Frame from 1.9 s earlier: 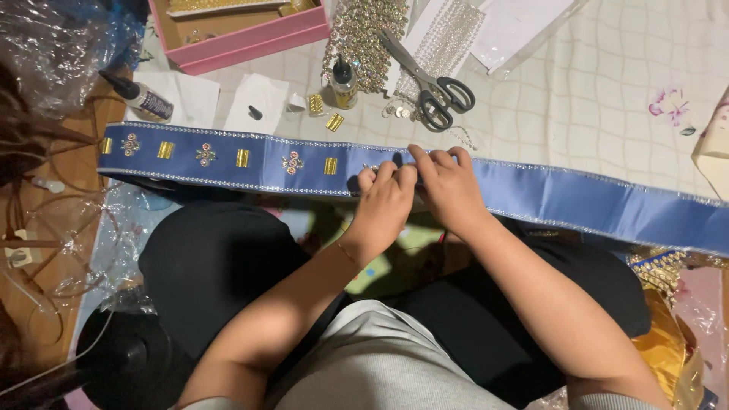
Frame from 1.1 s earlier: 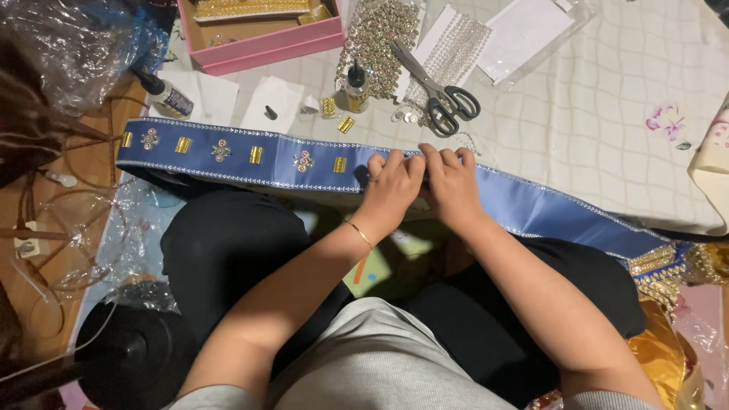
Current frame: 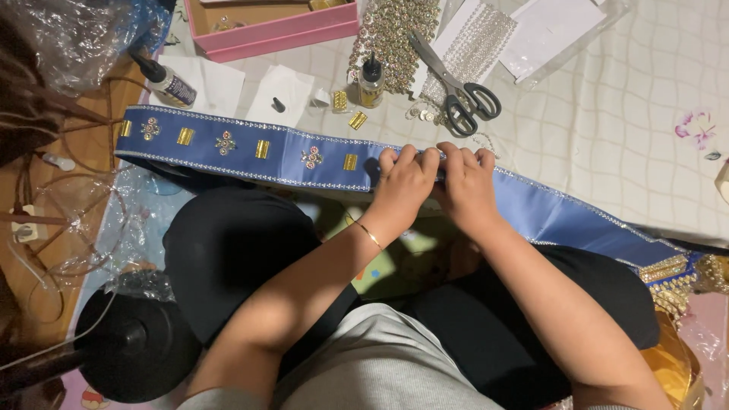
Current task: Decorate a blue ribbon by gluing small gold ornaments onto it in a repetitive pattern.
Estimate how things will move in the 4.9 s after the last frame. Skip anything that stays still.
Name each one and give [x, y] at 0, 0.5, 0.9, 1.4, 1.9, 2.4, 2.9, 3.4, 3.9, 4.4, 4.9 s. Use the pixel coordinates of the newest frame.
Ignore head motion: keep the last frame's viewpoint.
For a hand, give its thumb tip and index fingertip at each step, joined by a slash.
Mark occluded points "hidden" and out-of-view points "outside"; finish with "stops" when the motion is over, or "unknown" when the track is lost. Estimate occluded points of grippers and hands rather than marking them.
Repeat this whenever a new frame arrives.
right hand: [436, 182]/[439, 139] [435, 182]/[438, 140] [435, 179]/[437, 142] [436, 179]/[436, 139] [439, 182]/[436, 146] [439, 181]/[437, 147] [438, 180]/[435, 149] [438, 179]/[435, 151] [439, 179]/[434, 154] [439, 180]/[435, 153] [440, 178]/[432, 148]

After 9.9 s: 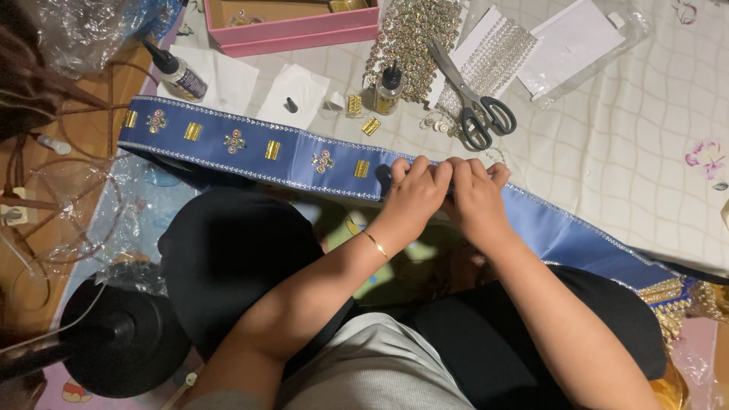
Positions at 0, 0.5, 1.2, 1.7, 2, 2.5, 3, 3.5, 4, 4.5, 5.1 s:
left hand: [433, 165]/[442, 172] [432, 165]/[442, 173] [433, 168]/[440, 176] [434, 169]/[442, 179] [436, 171]/[442, 182] [433, 169]/[440, 181] [432, 167]/[441, 176] [433, 167]/[441, 176] [430, 169]/[440, 174] [425, 194]/[441, 167] [416, 221]/[425, 204]

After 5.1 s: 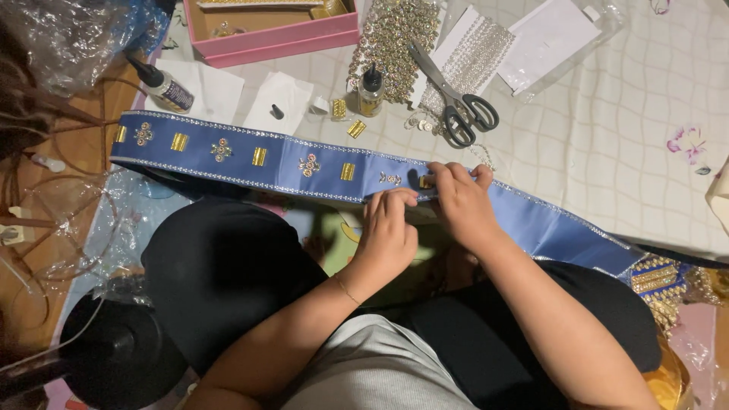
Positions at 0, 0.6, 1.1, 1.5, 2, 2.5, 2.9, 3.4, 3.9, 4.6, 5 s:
blue satin ribbon with gold ornaments: [419, 182] [416, 183] [419, 181] [425, 184] [411, 182] [448, 199] [439, 194] [424, 185] [427, 178] [430, 184] [421, 184]
left hand: [407, 223]/[416, 206] [427, 224]/[422, 217] [424, 217]/[428, 203] [444, 217]/[452, 191] [453, 224]/[456, 196] [455, 220]/[453, 193] [455, 217]/[451, 193] [453, 220]/[453, 189] [454, 216]/[456, 181] [427, 228]/[440, 198] [388, 240]/[404, 211]
right hand: [432, 196]/[430, 163] [437, 210]/[432, 163] [443, 220]/[440, 166] [485, 226]/[490, 227] [553, 246]/[546, 253] [648, 229]/[695, 247] [628, 198]/[666, 208] [608, 182]/[651, 201] [605, 183]/[694, 163] [440, 188]/[431, 167] [427, 191]/[427, 171]

